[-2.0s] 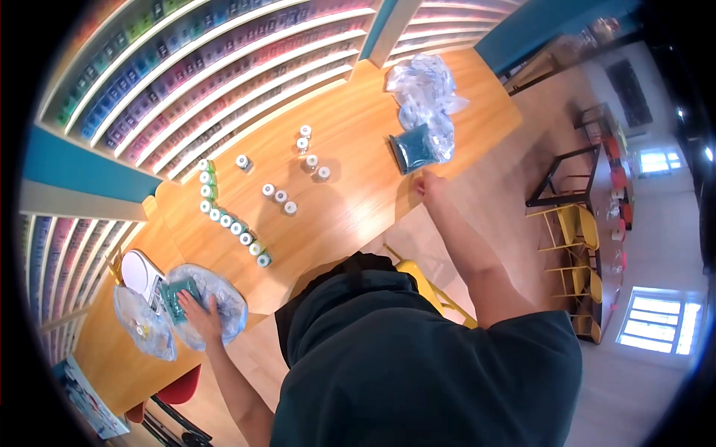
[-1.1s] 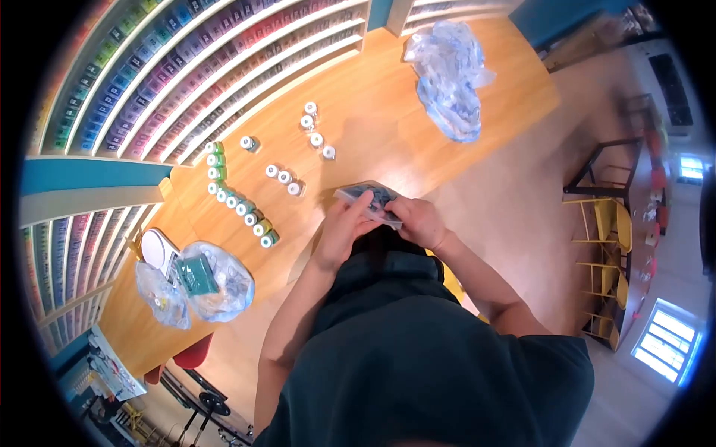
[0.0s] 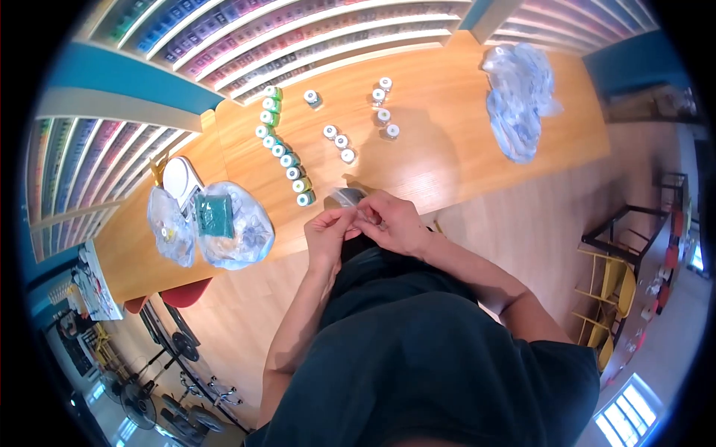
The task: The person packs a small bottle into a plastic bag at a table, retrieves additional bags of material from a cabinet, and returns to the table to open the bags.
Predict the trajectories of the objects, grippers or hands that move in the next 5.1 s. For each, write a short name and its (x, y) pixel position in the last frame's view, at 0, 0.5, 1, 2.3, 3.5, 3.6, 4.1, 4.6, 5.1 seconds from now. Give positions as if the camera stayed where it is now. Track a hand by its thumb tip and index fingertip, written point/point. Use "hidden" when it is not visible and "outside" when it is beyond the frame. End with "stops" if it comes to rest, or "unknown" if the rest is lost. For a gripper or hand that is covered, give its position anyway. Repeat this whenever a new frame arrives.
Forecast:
clear zip bag of dark teal beads: (348, 201) (366, 210) (362, 212) (359, 202) (364, 187) (364, 187) (374, 209) (377, 201) (360, 192)
small clear bottle: (331, 135) (331, 135) (331, 135) (328, 135) (366, 201) stops
white bottle cap: (330, 132) (330, 132) (330, 132) (324, 130) (372, 192) (374, 192) (381, 191) (411, 160) (407, 162)
left hand: (350, 209)/(354, 212) (362, 207)/(364, 211) (354, 208)/(354, 209) (356, 217)/(345, 199) (374, 213)/(362, 199) (375, 213)/(363, 197) (374, 215)/(358, 198) stops
right hand: (360, 221)/(363, 209) (370, 212)/(371, 212) (365, 206)/(367, 210) (322, 136)/(325, 130) (373, 202)/(370, 181) (371, 208)/(371, 182) (372, 202)/(375, 183) (404, 161)/(410, 155) (378, 215)/(373, 190)

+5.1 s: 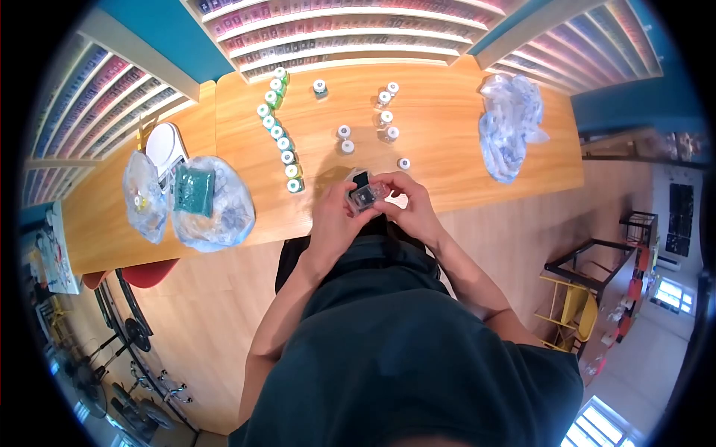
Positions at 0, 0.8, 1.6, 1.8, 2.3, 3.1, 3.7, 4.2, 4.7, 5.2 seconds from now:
left hand: (371, 208)/(355, 188) (360, 209)/(353, 197) (357, 212)/(346, 183) (358, 208)/(344, 174) (356, 206)/(346, 175) (350, 205)/(345, 176) stops
right hand: (377, 206)/(375, 181) (361, 199)/(375, 185) (373, 204)/(377, 197) (375, 205)/(378, 198) (366, 205)/(368, 190) (370, 208)/(370, 189) (366, 207)/(362, 188) (363, 210)/(361, 190) (370, 204)/(373, 182) (368, 207)/(367, 186)

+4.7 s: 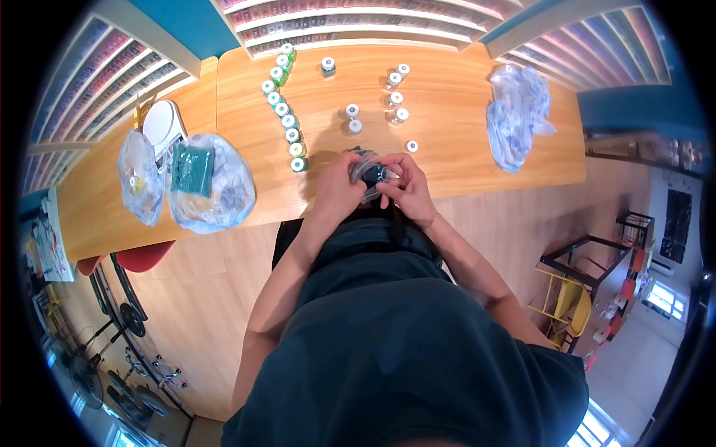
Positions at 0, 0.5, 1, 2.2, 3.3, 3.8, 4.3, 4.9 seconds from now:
clear zip bag of dark teal beads: (364, 171) (363, 170) (364, 169) (368, 182) (382, 174) (380, 182) stops
white bottle cap: (412, 145) (412, 145) (412, 145) (412, 145) (410, 148) (381, 157) (375, 166) (379, 166)
left hand: (355, 181)/(356, 159) (357, 180)/(356, 160) (356, 182)/(354, 158) (363, 182)/(360, 161) (368, 182)/(365, 160) (364, 187)/(368, 165) stops
right hand: (379, 186)/(382, 163) (376, 189)/(376, 167) (377, 191)/(378, 167) (378, 179)/(380, 164) (409, 154)/(410, 138) (393, 164)/(377, 151) (389, 170)/(369, 160) (387, 181)/(388, 158)

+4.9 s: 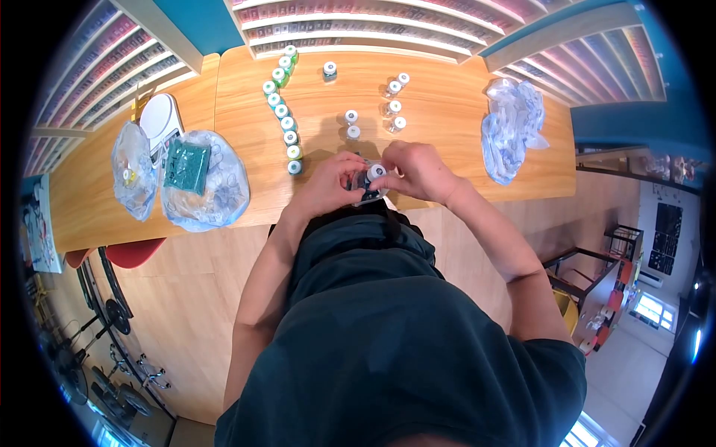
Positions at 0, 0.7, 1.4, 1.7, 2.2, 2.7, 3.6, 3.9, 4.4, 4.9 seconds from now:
clear zip bag of dark teal beads: (373, 192) (373, 194) (372, 194) (366, 178) (357, 178) (357, 174) (364, 182) (368, 184) (371, 184) (374, 186)
small clear bottle: (368, 180) (368, 181) (366, 176) (367, 146) (335, 83) stops
white bottle cap: (377, 172) (375, 174) (377, 170) (378, 135) (334, 77) stops
left hand: (363, 195)/(367, 172) (363, 194)/(367, 171) (372, 190)/(368, 169) (363, 184)/(359, 163) (346, 187)/(339, 187) (338, 180)/(334, 180) (331, 189)/(325, 184) (335, 190)/(330, 189) (340, 193)/(334, 189) (346, 188)/(341, 185)
right hand: (384, 187)/(386, 165) (383, 186)/(374, 160) (375, 181)/(386, 171) (374, 146)/(385, 136) (330, 81)/(340, 74) (386, 140)/(378, 132) (388, 158)/(388, 156) (395, 156)/(395, 156) (393, 159)/(394, 161) (395, 160)/(396, 163)

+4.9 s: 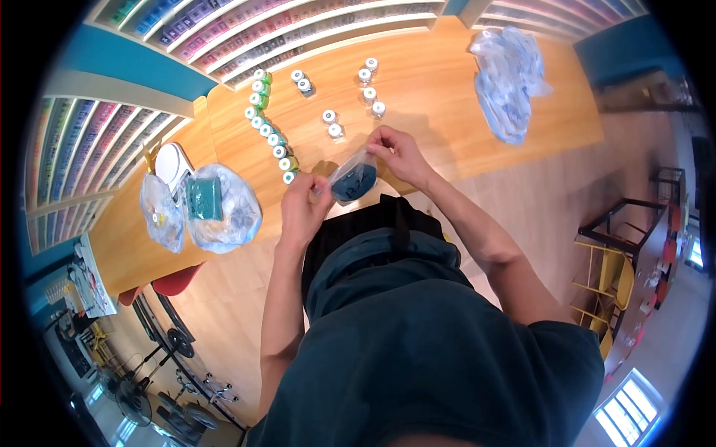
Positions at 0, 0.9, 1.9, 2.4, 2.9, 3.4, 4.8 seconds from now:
clear zip bag of dark teal beads: (354, 179) (352, 201) (358, 228) (348, 217) (337, 196) (334, 194) (335, 237)
left hand: (326, 187)/(321, 185) (312, 184)/(308, 183) (319, 216)/(315, 209) (313, 211)/(310, 209) (304, 216)/(302, 209) (312, 214)/(305, 208) (303, 227)/(297, 223)
right hand: (369, 148)/(371, 150) (362, 244)/(307, 184) (331, 248)/(329, 244) (349, 242)/(317, 204) (344, 171)/(336, 165) (348, 179)/(332, 156) (312, 244)/(306, 247)

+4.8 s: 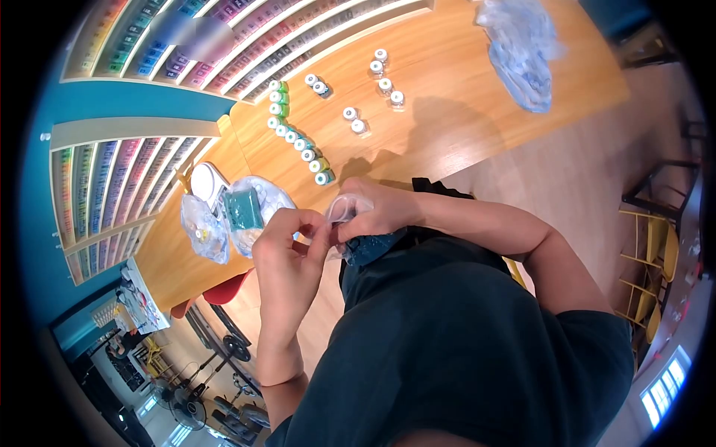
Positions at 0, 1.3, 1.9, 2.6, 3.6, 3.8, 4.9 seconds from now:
clear zip bag of dark teal beads: (360, 232) (364, 226) (347, 216) (346, 214) (345, 223) (348, 233) (352, 241)
left hand: (327, 227)/(321, 224) (336, 215)/(331, 212) (325, 216)/(321, 214) (329, 219)/(322, 216) (330, 213)/(326, 207) (328, 211)/(325, 207) (337, 197)/(330, 197)
right hand: (339, 242)/(334, 246) (348, 253)/(341, 247) (346, 196)/(341, 190) (342, 261)/(328, 243) (335, 258)/(327, 235) (329, 264)/(319, 246) (334, 264)/(324, 255)

